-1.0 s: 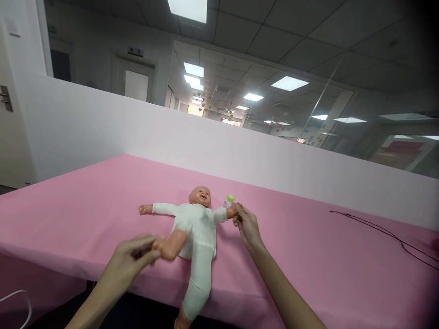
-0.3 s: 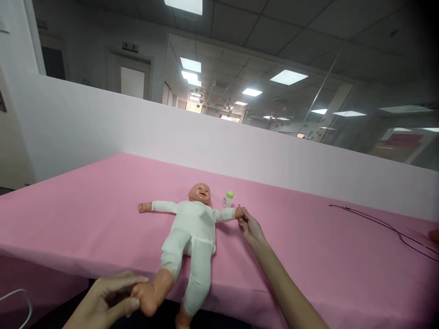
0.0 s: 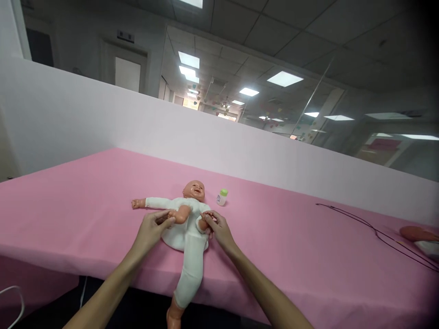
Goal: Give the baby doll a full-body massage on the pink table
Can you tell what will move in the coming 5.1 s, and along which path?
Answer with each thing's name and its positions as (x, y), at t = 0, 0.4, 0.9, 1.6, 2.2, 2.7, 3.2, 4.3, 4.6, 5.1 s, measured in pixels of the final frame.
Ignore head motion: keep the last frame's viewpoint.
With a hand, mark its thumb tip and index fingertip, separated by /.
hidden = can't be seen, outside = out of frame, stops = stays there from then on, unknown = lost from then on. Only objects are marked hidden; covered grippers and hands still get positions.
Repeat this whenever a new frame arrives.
left hand: (178, 219)/(178, 216) (128, 296)/(136, 284) (172, 218)/(174, 214) (171, 214)/(173, 215) (128, 301)/(134, 296) (165, 231)/(168, 225) outside/(155, 324) (151, 215)/(149, 205) (154, 200)/(151, 194) (191, 204)/(192, 200)
right hand: (207, 211)/(205, 216) (234, 204)/(236, 207) (208, 207)/(206, 214) (204, 210)/(202, 214) (233, 202)/(234, 203) (212, 207)/(210, 211) unknown

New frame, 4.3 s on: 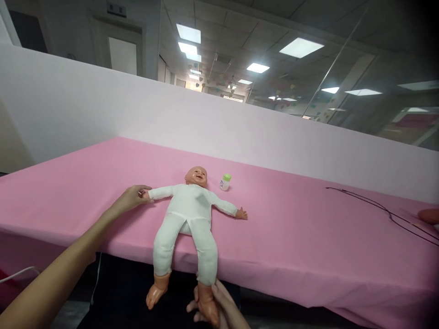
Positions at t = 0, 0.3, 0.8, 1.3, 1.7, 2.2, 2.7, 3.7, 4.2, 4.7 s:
left hand: (154, 199)/(152, 190) (156, 185)/(153, 180) (193, 188)/(194, 185) (175, 177)/(175, 178) (183, 184)/(182, 186) (183, 185)/(181, 185) (160, 174)/(161, 180) (186, 191)/(184, 192) (164, 174)/(164, 181) (170, 176)/(169, 184)
right hand: (211, 284)/(196, 277) (253, 282)/(240, 255) (209, 215)/(211, 207) (200, 277)/(202, 252) (189, 223)/(194, 209) (197, 214)/(201, 205) (190, 284)/(189, 258) (185, 217)/(189, 205) (206, 261)/(201, 239) (200, 250)/(198, 229)

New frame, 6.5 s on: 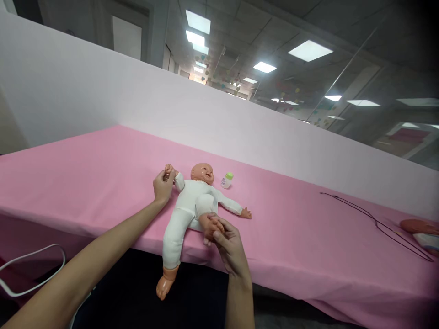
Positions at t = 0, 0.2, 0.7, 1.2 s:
left hand: (175, 171)/(174, 178) (190, 186)/(186, 188) (170, 169)/(166, 164) (168, 178)/(157, 166)
right hand: (214, 229)/(211, 218) (199, 220)/(199, 210) (232, 290)/(217, 255) outside/(204, 310)

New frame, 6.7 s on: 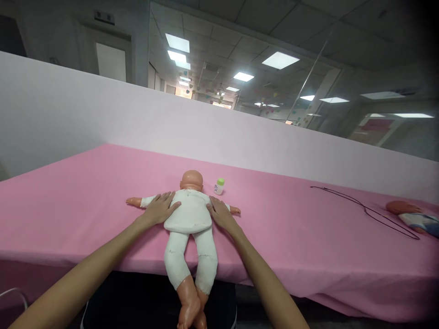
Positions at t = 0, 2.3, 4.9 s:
left hand: (180, 203)/(176, 194) (186, 191)/(185, 195) (176, 229)/(178, 236)
right hand: (207, 203)/(205, 202) (201, 194)/(197, 196) (193, 229)/(188, 231)

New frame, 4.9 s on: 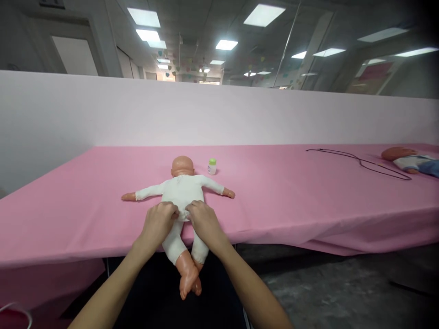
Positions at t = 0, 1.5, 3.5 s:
left hand: (172, 213)/(175, 219) (177, 178)/(178, 184) (172, 211)/(176, 217)

